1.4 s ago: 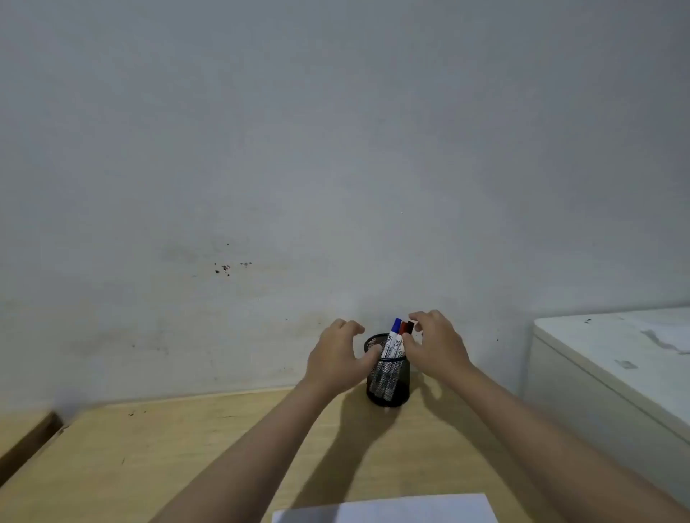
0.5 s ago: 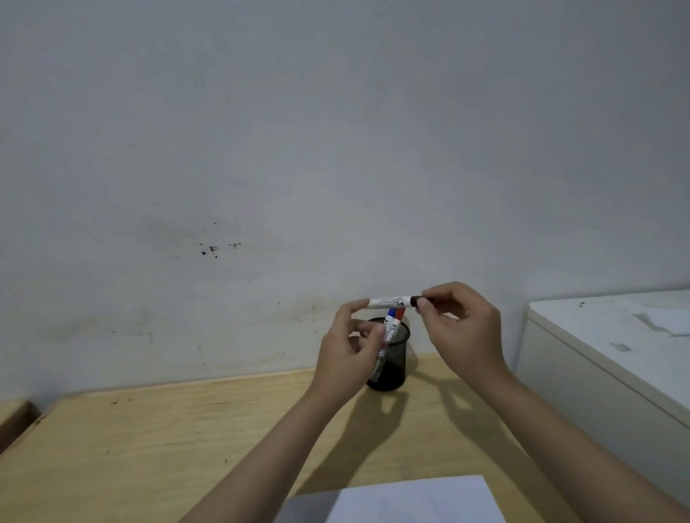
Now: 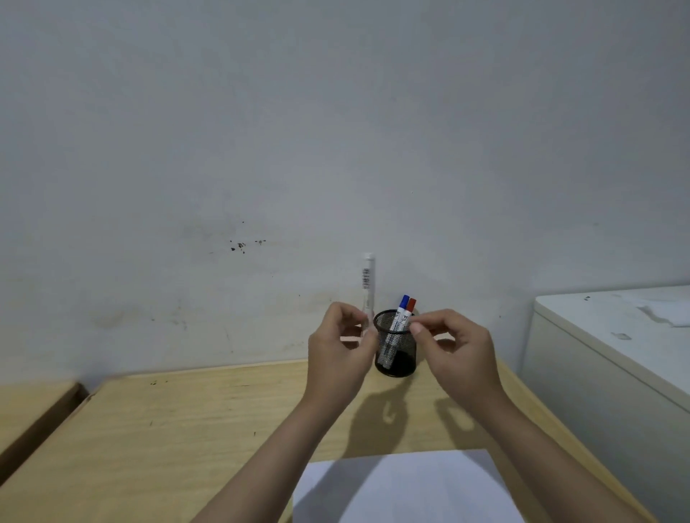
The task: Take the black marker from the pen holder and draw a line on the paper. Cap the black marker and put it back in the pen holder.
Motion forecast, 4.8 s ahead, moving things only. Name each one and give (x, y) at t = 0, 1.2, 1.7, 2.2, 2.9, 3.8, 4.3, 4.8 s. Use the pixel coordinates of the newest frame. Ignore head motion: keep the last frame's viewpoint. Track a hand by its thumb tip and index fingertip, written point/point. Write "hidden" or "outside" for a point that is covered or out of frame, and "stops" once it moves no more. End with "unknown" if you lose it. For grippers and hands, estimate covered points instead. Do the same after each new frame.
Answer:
black marker: (368, 297) (442, 338) (418, 387) (355, 419) (341, 440) (344, 442) (392, 393) (429, 415)
black marker cap: hidden (320, 402) (321, 433) (317, 431) (317, 431) (317, 431) (317, 431) (347, 402)
left hand: (373, 329)/(366, 324) (323, 403)/(332, 392) (320, 450)/(317, 399) (313, 505)/(301, 461) (305, 514)/(299, 467) (307, 502)/(298, 468) (325, 435)/(320, 400) (340, 403)/(343, 397)
right hand: (411, 326)/(410, 324) (411, 338)/(408, 356) (377, 383)/(385, 394) (312, 420)/(326, 428) (306, 439)/(327, 449) (310, 439)/(327, 448) (368, 369)/(371, 378) (400, 391)/(408, 406)

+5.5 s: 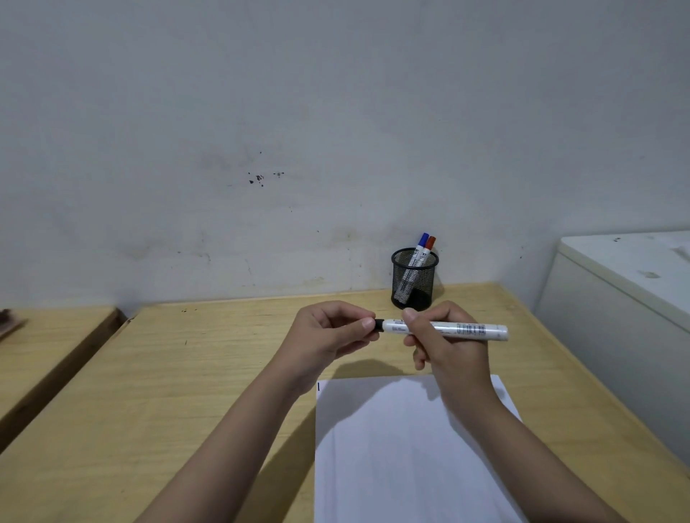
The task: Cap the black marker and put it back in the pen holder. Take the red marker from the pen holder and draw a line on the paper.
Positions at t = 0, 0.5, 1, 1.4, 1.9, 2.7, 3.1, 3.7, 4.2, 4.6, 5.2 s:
black marker: (440, 329) (404, 297) (425, 279) (439, 229) (424, 267) stops
black marker cap: (377, 325) (361, 298) (410, 240) (459, 198) (431, 239) stops
red marker: (418, 270) (418, 270) (418, 270) (418, 270) (418, 270) (401, 235) (387, 246) (429, 271) (470, 264) (451, 296) (386, 342)
red marker cap: (430, 243) (430, 243) (430, 243) (430, 243) (430, 243) (434, 247) (415, 264) (379, 296) (361, 309) (336, 348) (333, 354)
left hand: (372, 328)/(375, 322) (359, 296)/(357, 294) (390, 254)/(381, 248) (409, 254)/(399, 251) (412, 263)/(402, 266) (408, 248)/(413, 233) (395, 272)/(395, 270) (384, 305)/(382, 294) (359, 313)/(362, 311) (336, 354)/(346, 351) (328, 409)/(319, 380)
right hand: (405, 311)/(416, 327) (379, 305)/(377, 332) (413, 261)/(418, 225) (447, 208)/(464, 192) (433, 245)/(436, 230) (435, 249)/(443, 251) (438, 270)/(436, 269) (408, 264)/(403, 284) (434, 260)/(425, 277) (416, 298)/(413, 314) (340, 351)/(354, 349)

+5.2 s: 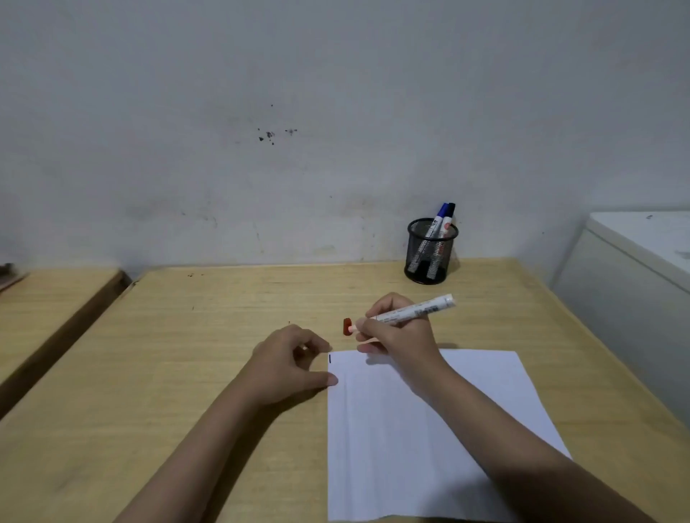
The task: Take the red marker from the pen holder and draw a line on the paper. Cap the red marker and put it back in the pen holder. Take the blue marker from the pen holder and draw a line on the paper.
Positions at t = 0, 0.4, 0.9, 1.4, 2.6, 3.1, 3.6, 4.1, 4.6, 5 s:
red marker: (402, 315) (375, 337) (374, 336) (370, 336) (489, 291) (500, 288) (431, 254) (485, 158) (449, 223) (450, 229)
red marker cap: (347, 326) (347, 326) (347, 326) (347, 326) (384, 287) (406, 292) (379, 262) (490, 151) (464, 215) hidden
left hand: (341, 380)/(332, 350) (339, 381)/(331, 354) (337, 381)/(337, 350) (336, 379)/(335, 350) (379, 288)/(381, 284) (402, 295)/(404, 289) (380, 256)/(375, 255) (408, 213)/(406, 210) (426, 231)/(419, 233) (431, 233)/(418, 235)
right hand: (356, 323)/(370, 321) (341, 332)/(358, 343) (344, 332)/(361, 341) (345, 338)/(360, 343) (441, 265)/(447, 288) (432, 263)/(443, 287) (392, 279)/(419, 285) (474, 166)/(496, 140) (453, 216)/(466, 212) (446, 211)/(453, 199)

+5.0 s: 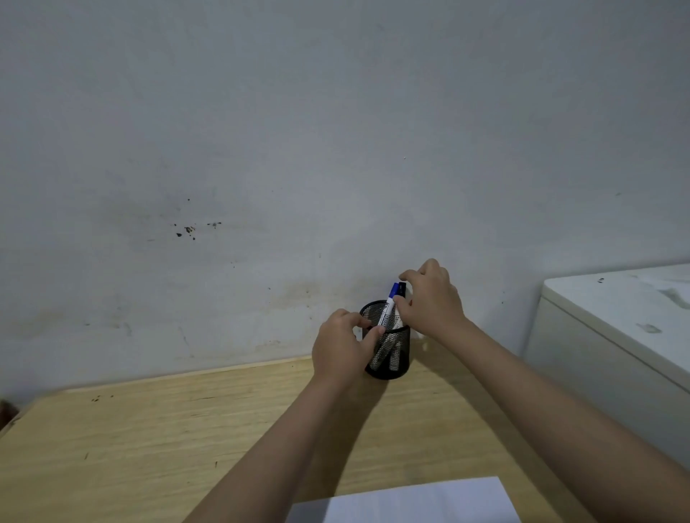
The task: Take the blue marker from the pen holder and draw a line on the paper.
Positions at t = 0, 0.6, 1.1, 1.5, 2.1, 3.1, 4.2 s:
blue marker: (384, 320) (387, 323) (387, 307) (358, 314) (375, 384) (461, 358) (347, 451)
blue marker cap: (394, 290) (394, 282) (394, 274) (392, 345) (321, 438) (303, 446) (274, 460)
left hand: (383, 324)/(370, 326) (384, 324)/(370, 327) (383, 329)/(370, 323) (375, 321)/(369, 319) (349, 420)/(345, 421) (300, 453)/(305, 454) outside/(265, 516)
right hand: (398, 295)/(404, 279) (391, 287)/(404, 279) (384, 278)/(386, 271) (396, 356)/(404, 355) (373, 363)/(377, 381) (423, 348)/(404, 360) (283, 466)/(312, 471)

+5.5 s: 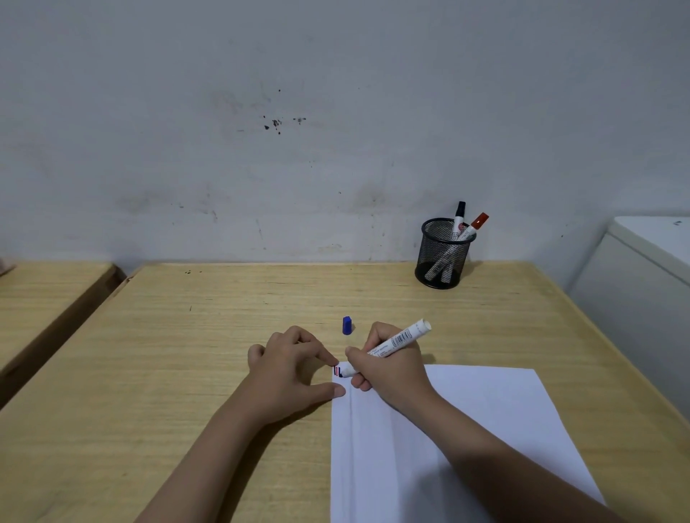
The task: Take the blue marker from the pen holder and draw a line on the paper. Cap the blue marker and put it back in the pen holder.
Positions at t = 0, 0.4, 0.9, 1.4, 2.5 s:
blue marker: (385, 349) (415, 339) (437, 315) (468, 300) (440, 261)
blue marker cap: (347, 325) (347, 325) (353, 309) (386, 296) (424, 224)
left hand: (346, 391)/(338, 362) (347, 359)/(346, 319) (352, 314)/(353, 307) (380, 302)/(384, 291) (422, 222)/(416, 214)
right hand: (348, 349)/(368, 356) (376, 316)/(390, 332) (399, 283)/(411, 304) (414, 265)/(437, 298) (429, 247)/(440, 213)

